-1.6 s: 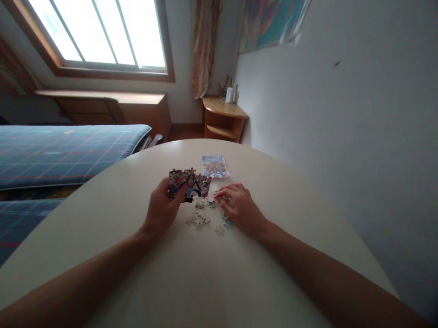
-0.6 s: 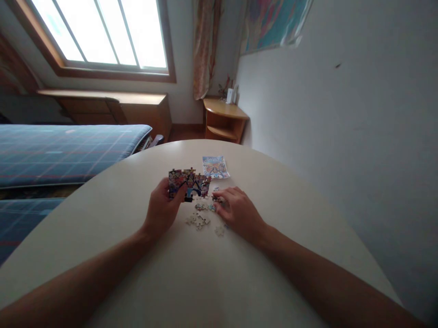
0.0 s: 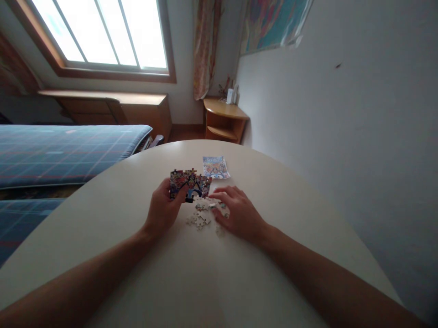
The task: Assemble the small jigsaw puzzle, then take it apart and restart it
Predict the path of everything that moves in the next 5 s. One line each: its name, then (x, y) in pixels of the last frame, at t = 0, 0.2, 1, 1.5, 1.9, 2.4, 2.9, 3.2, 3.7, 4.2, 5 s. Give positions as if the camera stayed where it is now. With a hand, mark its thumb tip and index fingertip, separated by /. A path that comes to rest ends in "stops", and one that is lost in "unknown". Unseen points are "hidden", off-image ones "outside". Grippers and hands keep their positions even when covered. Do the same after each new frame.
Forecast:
partly assembled jigsaw puzzle: (190, 185) (190, 184) (190, 182) (191, 182) (192, 185) (193, 186) (198, 192) (200, 195) (197, 194) (201, 201) (198, 200)
pile of loose jigsaw pieces: (205, 214) (200, 216) (197, 220) (203, 219) stops
left hand: (189, 185)/(184, 184) (188, 186)/(184, 184) (189, 184)/(184, 183) (188, 184)/(184, 183) (190, 186)/(185, 184) (192, 187)/(188, 183) (197, 193)/(194, 188) (198, 194)/(196, 193) (196, 189)/(194, 190) (202, 196)/(197, 194) (204, 195)/(198, 198)
right hand: (214, 210)/(208, 199) (208, 226)/(203, 218) (206, 224)/(200, 213) (210, 218)/(206, 207) (212, 220)/(208, 214) (212, 220)/(208, 217) (214, 198)/(219, 190) (217, 197)/(213, 195) (215, 200)/(215, 197) stops

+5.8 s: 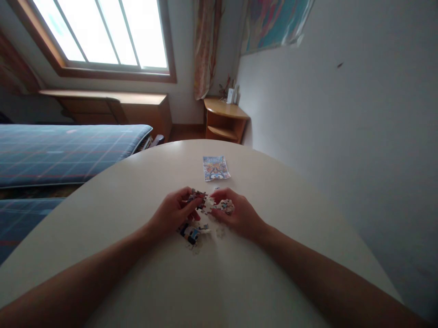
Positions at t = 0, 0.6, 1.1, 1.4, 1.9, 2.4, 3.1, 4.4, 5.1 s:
partly assembled jigsaw puzzle: (197, 200) (204, 202) (201, 200) (204, 202) (204, 206) (202, 204) (205, 203) hidden hidden
left hand: (206, 200)/(201, 202) (205, 206)/(199, 209) (205, 204)/(202, 205) (205, 205)/(204, 207) (207, 209)/(208, 208) (204, 202)/(202, 203) (203, 202)/(205, 203) (200, 199)/(199, 201) (203, 206)/(206, 206)
right hand: (212, 210)/(211, 198) (214, 201)/(211, 205) (214, 203)/(211, 196) (212, 208)/(209, 203) (214, 205)/(212, 204) (215, 202)/(211, 197) (212, 207)/(211, 204) stops

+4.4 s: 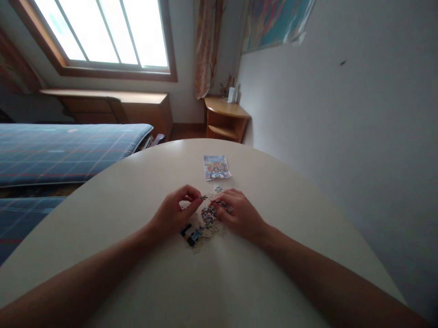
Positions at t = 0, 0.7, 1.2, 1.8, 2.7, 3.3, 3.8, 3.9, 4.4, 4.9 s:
left hand: (201, 198)/(200, 200) (204, 206)/(207, 205) (203, 202)/(206, 204) (204, 203)/(206, 204) (200, 193)/(199, 192) (199, 190)/(197, 187) (198, 189)/(196, 186) (198, 190)/(196, 187) (206, 204)/(202, 195) (205, 206)/(206, 205)
right hand: (214, 205)/(211, 205) (212, 208)/(211, 206) (214, 204)/(211, 204) (214, 204)/(209, 204) (204, 231)/(198, 218) (211, 218)/(212, 217) (220, 205)/(212, 203) (222, 206)/(212, 205) (209, 210)/(210, 205) (214, 206)/(212, 208)

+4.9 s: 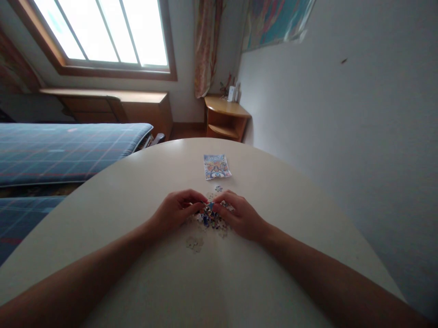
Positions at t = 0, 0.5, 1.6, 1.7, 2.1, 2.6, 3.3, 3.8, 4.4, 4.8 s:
pile of loose jigsaw pieces: (209, 219) (209, 219) (209, 219) (209, 219) (209, 219) (212, 216) (203, 207) (176, 191) (169, 188) (167, 191)
left hand: (205, 205)/(206, 204) (202, 201)/(202, 199) (206, 204)/(206, 200) (207, 205)/(208, 201) (207, 208)/(208, 195) (216, 234)/(207, 189) (215, 221)/(223, 203) (189, 192)/(191, 182) (192, 198)/(194, 183) (208, 222)/(218, 201)
right hand: (214, 206)/(212, 208) (209, 214)/(210, 204) (219, 196)/(219, 198) (218, 198)/(218, 198) (225, 190)/(222, 196) (217, 207)/(207, 190) (233, 182)/(224, 180) (224, 192)/(217, 188) (224, 190)/(221, 190) (215, 213)/(211, 191)

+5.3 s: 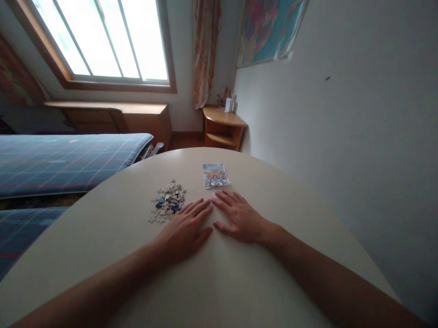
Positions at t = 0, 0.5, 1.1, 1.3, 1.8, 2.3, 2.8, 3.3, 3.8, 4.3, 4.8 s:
pile of loose jigsaw pieces: (169, 200) (169, 200) (174, 197) (175, 197) (202, 223) (197, 226) (209, 225) (211, 214) (217, 219) stops
left hand: (210, 228)/(215, 207) (209, 227)/(216, 206) (194, 205)/(186, 184) (191, 200)/(181, 182) (208, 235)/(217, 204) (187, 194)/(191, 189) (209, 210)/(208, 193) (179, 184)/(194, 189) (203, 224)/(211, 207) (207, 221)/(208, 219) (206, 218)/(206, 221)
right hand: (215, 225)/(211, 200) (215, 225)/(211, 200) (215, 225)/(211, 200) (215, 225)/(211, 200) (222, 213)/(212, 202) (211, 238)/(201, 215) (212, 240)/(204, 209) (196, 257)/(182, 246) (213, 237)/(208, 207) (214, 225)/(209, 214) (217, 223)/(213, 215)

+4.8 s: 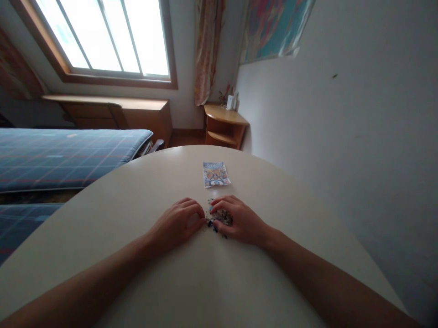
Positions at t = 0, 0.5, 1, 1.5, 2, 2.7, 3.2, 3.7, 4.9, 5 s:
left hand: (205, 219)/(204, 221) (199, 211)/(203, 211) (205, 220)/(205, 221) (199, 210)/(199, 211) (198, 207)/(200, 207) (196, 208)/(199, 208) (188, 203)/(191, 204) (199, 210)/(202, 209) (200, 212)/(202, 210) (202, 218)/(204, 214)
right hand: (216, 224)/(211, 215) (215, 219)/(211, 215) (215, 217)/(211, 211) (221, 200)/(219, 198) (229, 192)/(226, 192) (220, 207)/(216, 203) (226, 199)/(224, 197) (230, 196)/(225, 194) (223, 204)/(222, 205) (224, 200)/(223, 202)

